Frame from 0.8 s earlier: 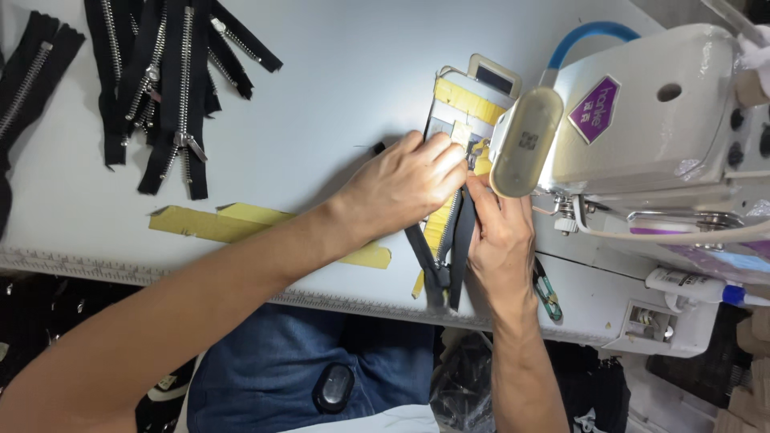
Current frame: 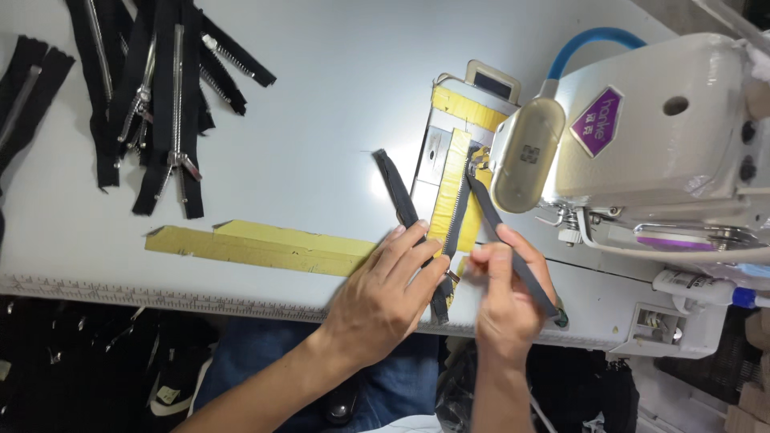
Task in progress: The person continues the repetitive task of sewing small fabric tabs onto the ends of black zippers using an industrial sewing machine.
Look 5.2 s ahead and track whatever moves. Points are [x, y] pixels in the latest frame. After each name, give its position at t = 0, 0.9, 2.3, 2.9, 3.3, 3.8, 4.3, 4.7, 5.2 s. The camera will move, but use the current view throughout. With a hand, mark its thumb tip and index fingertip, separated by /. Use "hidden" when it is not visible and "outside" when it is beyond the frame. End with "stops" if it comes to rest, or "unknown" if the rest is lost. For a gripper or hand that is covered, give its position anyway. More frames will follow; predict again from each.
black zipper with metal teeth: [433, 241] [450, 236] [430, 275] [428, 260] [427, 258] [430, 258] [430, 254] [427, 248] [428, 247]
black fabric strip: [510, 250] [492, 265] [476, 240] [472, 247] [465, 245] [464, 243] stops
left hand: [436, 273]/[445, 258] [473, 292]/[492, 267] [437, 213]/[440, 202] [441, 191]/[436, 198] [435, 192]/[436, 204] [440, 194]/[440, 196] [443, 183]/[442, 183] [445, 215]/[452, 172] [442, 211]/[444, 178]
right hand: [501, 246]/[502, 230] [487, 351]/[475, 321] [466, 243]/[471, 230] [462, 241]/[462, 231] [457, 243]/[456, 233] [457, 247]/[453, 235] [459, 248]/[454, 235] [455, 248]/[449, 235] [446, 247]/[446, 238]

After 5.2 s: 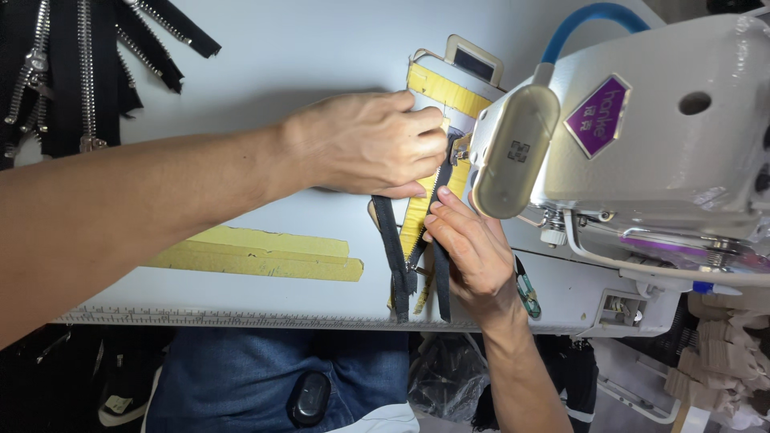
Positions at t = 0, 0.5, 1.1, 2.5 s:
black zipper with metal teeth: [404, 231] [405, 230] [409, 227] [426, 209]
black fabric strip: [438, 224] [437, 223] [442, 216] [455, 227]
left hand: [419, 190]/[422, 154] [424, 189]/[430, 159] [431, 179]/[428, 151] [442, 280]/[441, 255]
right hand: [423, 231]/[424, 220] [423, 229]/[422, 220] [436, 223]/[431, 209] [464, 305]/[472, 300]

